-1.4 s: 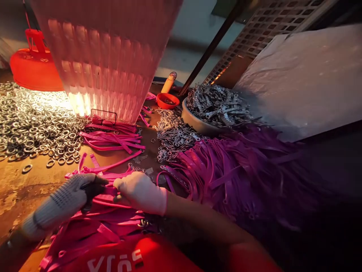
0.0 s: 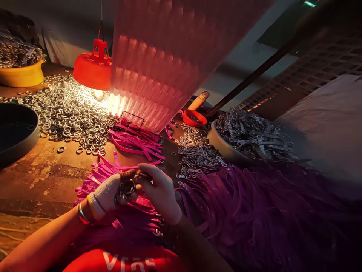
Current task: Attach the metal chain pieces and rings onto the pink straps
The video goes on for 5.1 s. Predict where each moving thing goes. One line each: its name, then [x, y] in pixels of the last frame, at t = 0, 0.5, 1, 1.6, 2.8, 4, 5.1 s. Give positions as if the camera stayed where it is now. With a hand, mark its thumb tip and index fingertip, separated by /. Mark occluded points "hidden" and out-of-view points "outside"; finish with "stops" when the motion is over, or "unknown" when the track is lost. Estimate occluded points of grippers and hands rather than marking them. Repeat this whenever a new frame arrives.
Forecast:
bunch of metal clasps and rings: hidden [132, 190] [135, 174] [129, 162] [129, 181] hidden [127, 187]
right hand: [139, 177]/[134, 170] [150, 178]/[145, 169] [152, 173]/[148, 166] [159, 156]/[155, 161] [149, 178]/[143, 173] [147, 184]/[145, 181] [160, 173]/[154, 168]

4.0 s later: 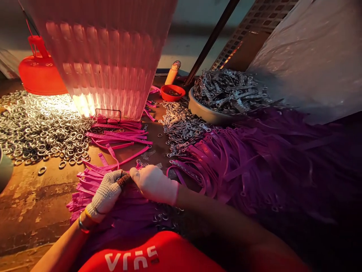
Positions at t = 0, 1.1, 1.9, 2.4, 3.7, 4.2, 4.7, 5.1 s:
bunch of metal clasps and rings: hidden [114, 191] [116, 201] [118, 203] hidden [112, 172] hidden hidden
pink strap: [130, 159] [130, 159] [130, 159] [130, 159] [123, 169] [124, 167] hidden hidden
left hand: [130, 179]/[129, 186] [121, 177]/[128, 171] [125, 184]/[126, 193] [127, 184]/[127, 196] [118, 162]/[119, 161] [122, 159]/[123, 164] [130, 173]/[126, 180] [132, 172]/[129, 180]
right hand: [136, 180]/[134, 177] [143, 166]/[137, 162] [128, 184]/[126, 187] [131, 189]/[136, 191] [118, 193]/[123, 194] [133, 172]/[127, 167] [138, 172]/[133, 170] [136, 168]/[132, 165]

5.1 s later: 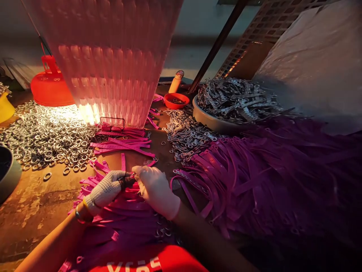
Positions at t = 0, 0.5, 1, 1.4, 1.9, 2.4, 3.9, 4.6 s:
bunch of metal clasps and rings: hidden hidden [97, 194] [125, 201] [126, 206] hidden hidden hidden
pink strap: [123, 163] [123, 168] [128, 175] [122, 176] [122, 176] hidden hidden hidden
pink strap: hidden hidden hidden hidden hidden [118, 153] [118, 147] [128, 176]
left hand: [134, 181]/[131, 189] [134, 187]/[134, 192] [110, 178]/[113, 169] [131, 180]/[137, 181] [134, 191]/[139, 178] [140, 212]/[141, 197] [147, 158]/[146, 161] [133, 202]/[133, 207]
right hand: [138, 177]/[134, 173] [138, 188]/[142, 187] [150, 173]/[156, 169] [172, 145]/[174, 144] [169, 152]/[167, 151] [129, 197]/[120, 190] [162, 174]/[155, 167] [139, 193]/[132, 186]

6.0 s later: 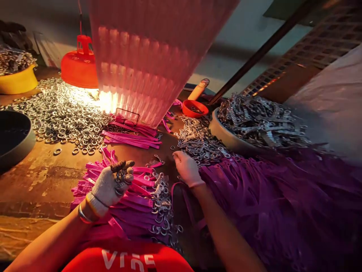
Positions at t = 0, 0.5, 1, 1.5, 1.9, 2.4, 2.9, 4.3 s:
bunch of metal clasps and rings: [120, 180] [116, 193] [114, 194] [116, 196] [120, 196] [132, 179] hidden hidden
pink strap: hidden hidden hidden hidden hidden [134, 140] [120, 149] [119, 151]
left hand: [125, 162]/[132, 162] [129, 191]/[132, 172] [125, 193]/[132, 180] [123, 181]/[128, 186] [130, 182]/[126, 194] [142, 169]/[136, 175] [158, 151]/[157, 152] [143, 162]/[136, 171]
right hand: [175, 157]/[172, 156] [126, 184]/[119, 179] [131, 182]/[121, 176] [130, 177]/[129, 169] [133, 184]/[128, 183] [143, 173]/[141, 174] [178, 154]/[171, 160] [143, 168]/[140, 158]

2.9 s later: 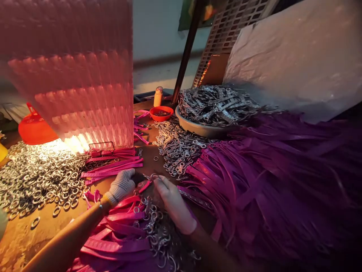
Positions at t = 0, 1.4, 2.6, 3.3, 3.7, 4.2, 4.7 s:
bunch of metal clasps and rings: hidden hidden hidden [84, 225] [101, 224] [101, 235] hidden
pink strap: [102, 194] [96, 201] [101, 205] [112, 212] hidden hidden hidden
metal ring clasp: hidden hidden hidden hidden hidden [137, 180] [113, 214]
left hand: [140, 179]/[141, 179] [123, 203]/[121, 215] [122, 215]/[123, 225] [90, 206]/[97, 200] [99, 199]/[111, 199] [101, 214]/[111, 208] unknown
right hand: [153, 179]/[152, 186] [128, 207]/[123, 196] [127, 215]/[126, 205] [140, 181]/[140, 184] [145, 161]/[141, 159] [139, 182]/[135, 178] [114, 217]/[109, 208]

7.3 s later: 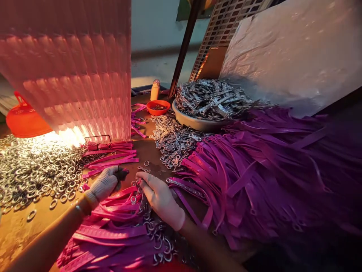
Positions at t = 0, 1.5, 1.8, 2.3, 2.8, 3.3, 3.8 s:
bunch of metal clasps and rings: hidden [78, 218] [99, 217] [104, 222] [98, 226] [102, 221] [102, 221]
small cluster of metal clasps: hidden hidden [166, 148] [121, 196] [110, 204] [112, 205] [111, 208]
left hand: [127, 173]/[127, 177] [86, 204]/[90, 196] [104, 203]/[107, 192] [108, 208]/[114, 194] [104, 211]/[113, 203] [104, 221]/[114, 200] [106, 212]/[112, 200]
right hand: [140, 183]/[135, 177] [142, 184]/[143, 181] [169, 150]/[168, 151] [121, 201]/[115, 192] [111, 204]/[109, 196] [112, 204]/[111, 196] [112, 211]/[105, 201]

